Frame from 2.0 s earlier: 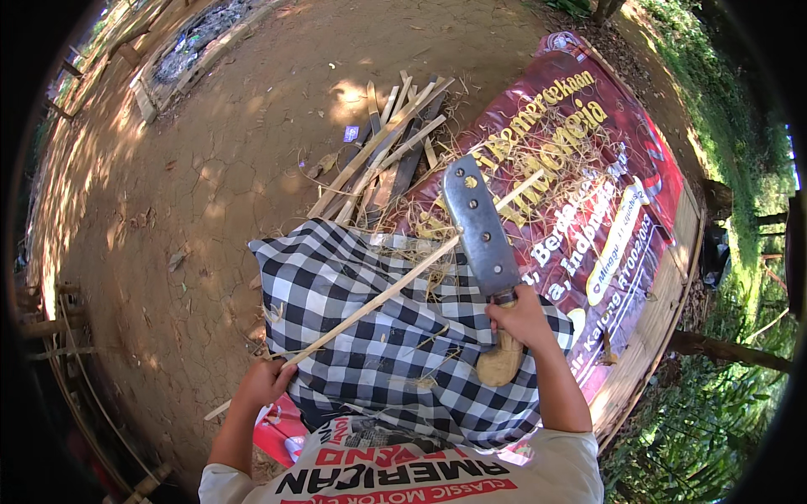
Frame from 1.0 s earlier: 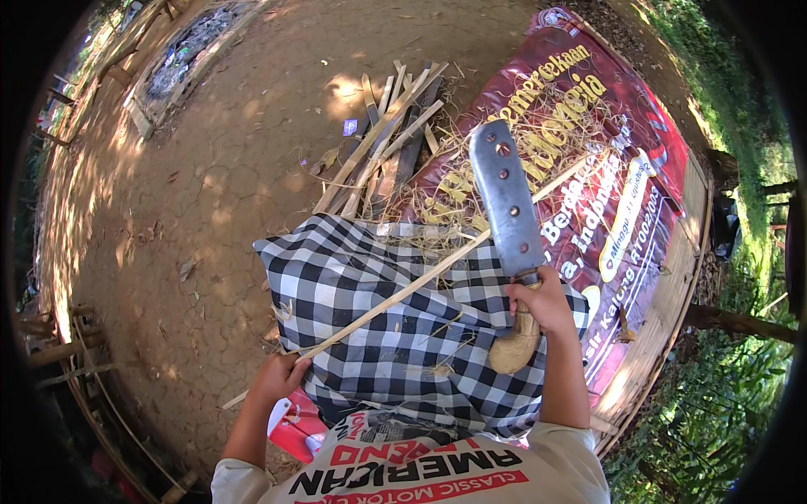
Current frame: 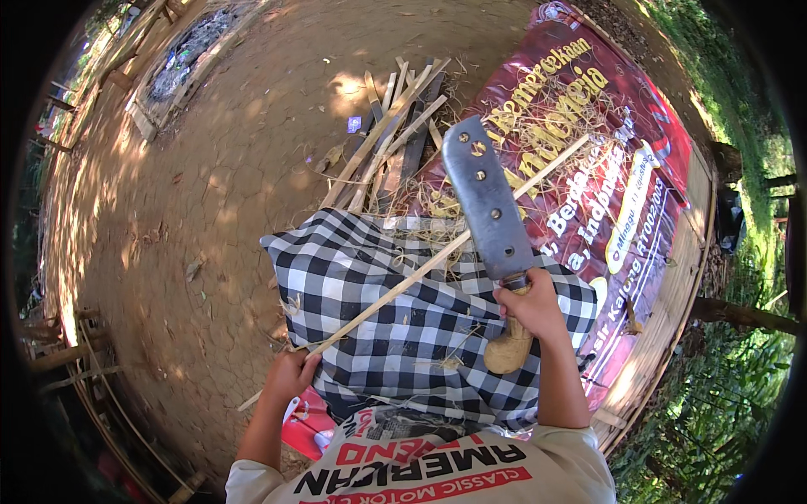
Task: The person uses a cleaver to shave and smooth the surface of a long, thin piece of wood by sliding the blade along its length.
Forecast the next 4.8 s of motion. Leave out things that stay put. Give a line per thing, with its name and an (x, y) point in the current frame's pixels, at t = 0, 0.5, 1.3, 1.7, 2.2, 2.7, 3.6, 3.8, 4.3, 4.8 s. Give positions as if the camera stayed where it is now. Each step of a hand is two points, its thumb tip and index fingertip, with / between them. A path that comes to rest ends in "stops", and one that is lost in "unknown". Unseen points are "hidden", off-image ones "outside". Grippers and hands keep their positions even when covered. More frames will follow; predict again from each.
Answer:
steel cleaver with wooden handle: (504, 242) (458, 274) (525, 249) (532, 226) (518, 230) (529, 221) (530, 215) (486, 243) (474, 257) (470, 258)
right hand: (494, 295)/(498, 292) (466, 320)/(471, 307) (505, 287)/(508, 288) (525, 268)/(529, 265) (515, 273)/(518, 271) (523, 267)/(526, 263) (512, 267)/(516, 262) (488, 288)/(491, 283) (476, 308)/(478, 301) (477, 314)/(475, 296)

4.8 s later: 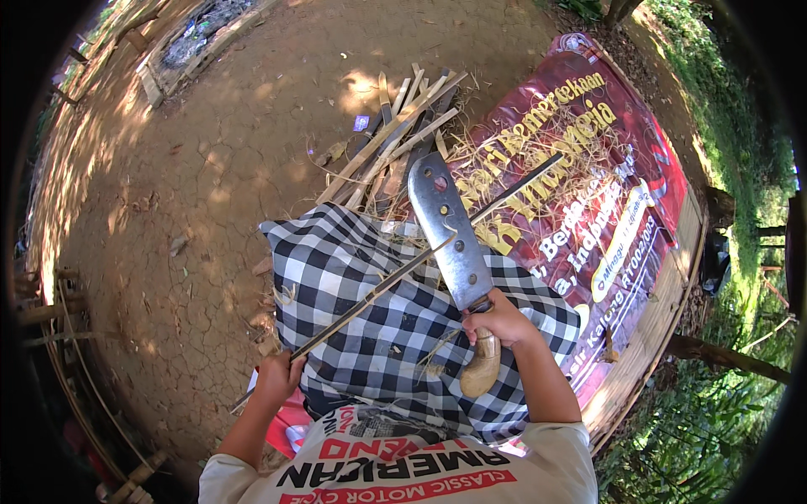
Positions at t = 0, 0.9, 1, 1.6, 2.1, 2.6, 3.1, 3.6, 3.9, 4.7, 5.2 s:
steel cleaver with wooden handle: (465, 271) (452, 277) (473, 256) (433, 288) (412, 291) (429, 279) (432, 287) stops
long thin bamboo strip: (396, 276) (387, 265) (386, 262) (381, 253) (373, 244) (376, 248) (389, 255) (385, 258) (383, 256) (388, 240) (388, 246)
left hand: (302, 359)/(292, 368) (302, 356)/(294, 362) (301, 356)/(293, 361) (296, 356)/(289, 363) (293, 354)/(288, 362) (295, 351)/(288, 360) (304, 343)/(289, 356) stops
right hand: (467, 325)/(466, 308) (458, 330)/(459, 315) (466, 310)/(468, 299) (442, 338)/(443, 328) (430, 335)/(429, 325) (438, 328)/(437, 318) (438, 335)/(438, 326) (436, 334)/(433, 322) (433, 333)/(430, 320) (434, 332)/(436, 323) (437, 339)/(435, 325)

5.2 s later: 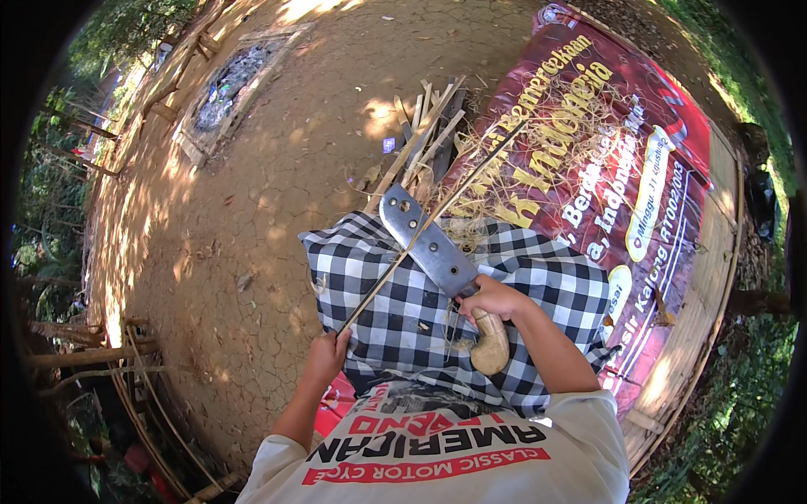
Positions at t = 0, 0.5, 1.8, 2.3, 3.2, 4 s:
steel cleaver with wooden handle: (449, 266) (439, 262) (567, 215) (608, 273) (621, 250) (642, 218)
long thin bamboo strip: (415, 239) (414, 232) (425, 163) (435, 253) (463, 280) (447, 187)
left hand: (348, 331)/(339, 346) (349, 326)/(341, 341) (415, 143)/(435, 164) (504, 243)/(521, 248) (313, 346)/(301, 322) (326, 301)/(318, 303)
right hand: (463, 312)/(461, 300) (450, 306)/(450, 297) (517, 261)/(520, 256) (591, 272)/(589, 259) (614, 241)/(611, 233) (617, 235)/(622, 225)

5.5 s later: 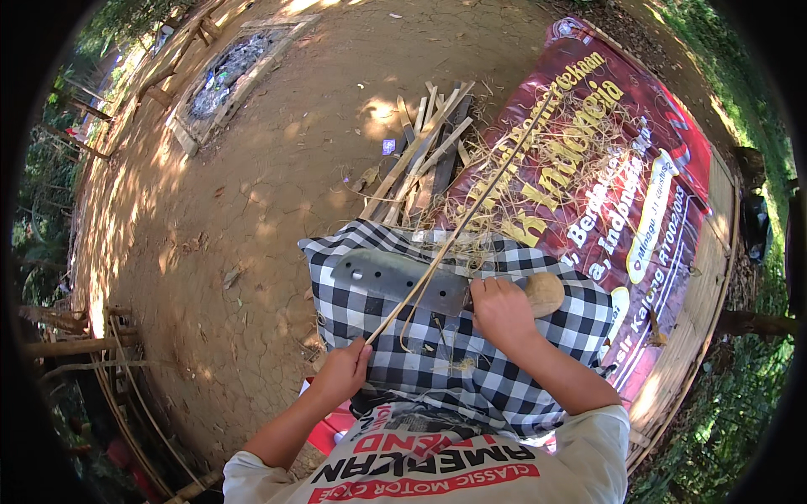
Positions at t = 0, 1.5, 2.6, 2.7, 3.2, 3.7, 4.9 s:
steel cleaver with wooden handle: (440, 291) (431, 276) (545, 207) (545, 204) (555, 194) (409, 280) (457, 253)
long thin bamboo strip: (454, 236) (449, 208) (463, 198) (468, 198) (422, 188) (440, 211) (443, 208)
left hand: (370, 347)/(362, 354) (340, 351)/(334, 360) (347, 357)/(341, 367) (350, 360)/(347, 374) (343, 349)/(342, 376) (347, 344)/(335, 371) (353, 346)/(345, 374)
right hand: (487, 294)/(489, 288) (472, 278)/(473, 263) (552, 244)/(562, 235) (546, 242)/(557, 237) (537, 244)/(552, 242) (453, 286)/(454, 271) (499, 256)/(501, 244)

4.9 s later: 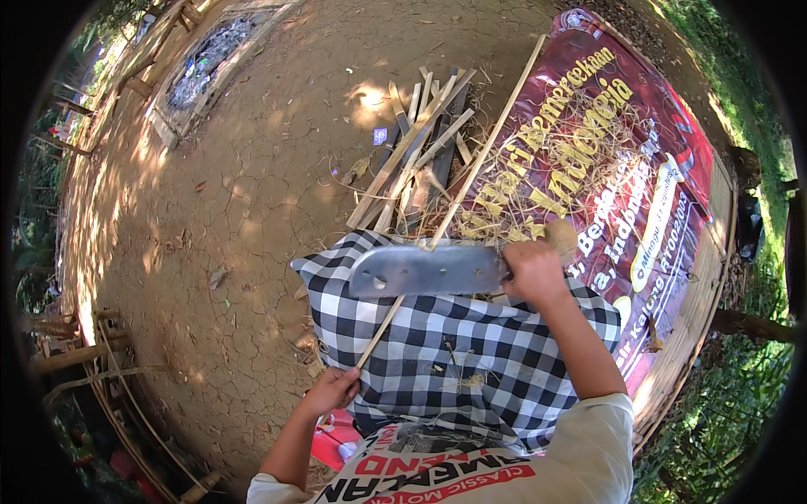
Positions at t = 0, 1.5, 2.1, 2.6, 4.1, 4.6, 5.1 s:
steel cleaver with wooden handle: (467, 270) (527, 171) (508, 160) (510, 167) (585, 188) (635, 195) (505, 258)
long thin bamboo strip: (449, 217) (451, 211) (440, 199) (438, 220) (465, 260) (454, 253) (444, 221)
left hand: (357, 367)/(350, 396) (344, 364)/(330, 387) (338, 373)/(328, 395) (331, 387)/(323, 406) (323, 405)/(325, 419) (327, 412)/(326, 426) (346, 393)/(336, 414)
right hand: (510, 273)/(514, 262) (553, 202)/(558, 192) (536, 199)/(543, 186) (537, 203)/(543, 191) (598, 222)/(604, 215) (624, 230)/(626, 230) (545, 277)/(552, 267)

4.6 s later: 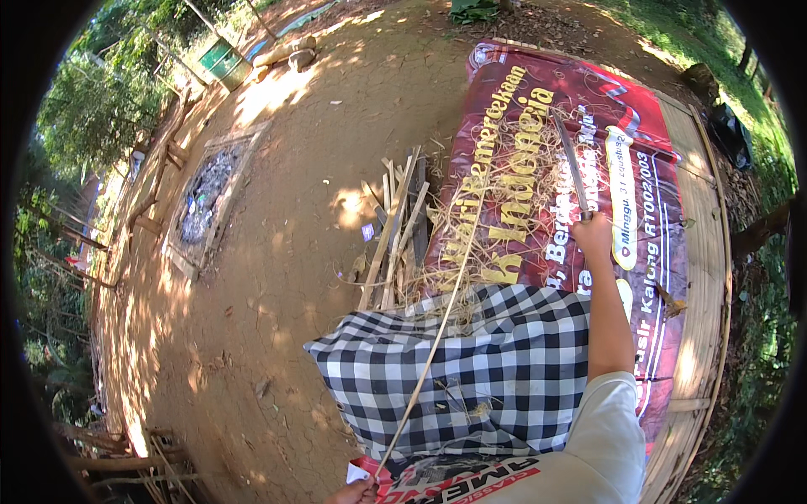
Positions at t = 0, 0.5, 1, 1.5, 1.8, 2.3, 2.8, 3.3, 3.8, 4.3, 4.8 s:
steel cleaver with wooden handle: (579, 186) (465, 296) (429, 331) (497, 225) (440, 295) (528, 174) (538, 179) (460, 260) (510, 186) (476, 240) (493, 199)
long thin bamboo strip: (449, 310) (422, 285) (415, 285) (436, 296) (434, 292) (452, 293) (453, 289) (435, 295) (444, 299) (423, 295) (425, 293)
left hand: (369, 472)/(371, 485) (376, 448)/(370, 467) (380, 445)/(377, 465) (378, 447)/(378, 467) (376, 449)/(374, 468) (367, 458)/(365, 476) (366, 462)/(364, 478) (369, 457)/(369, 473) (362, 455)/(363, 471) (358, 454)/(358, 471) (358, 450)/(358, 467)
right hand: (583, 223)/(587, 222) (507, 299)/(508, 287) (468, 325)/(467, 313) (523, 245)/(528, 237) (480, 294)/(479, 283) (535, 203)/(542, 202) (526, 219)/(530, 220) (495, 261)/(496, 250) (536, 207)/(540, 200) (512, 242)/(515, 232) (520, 225)/(523, 217)

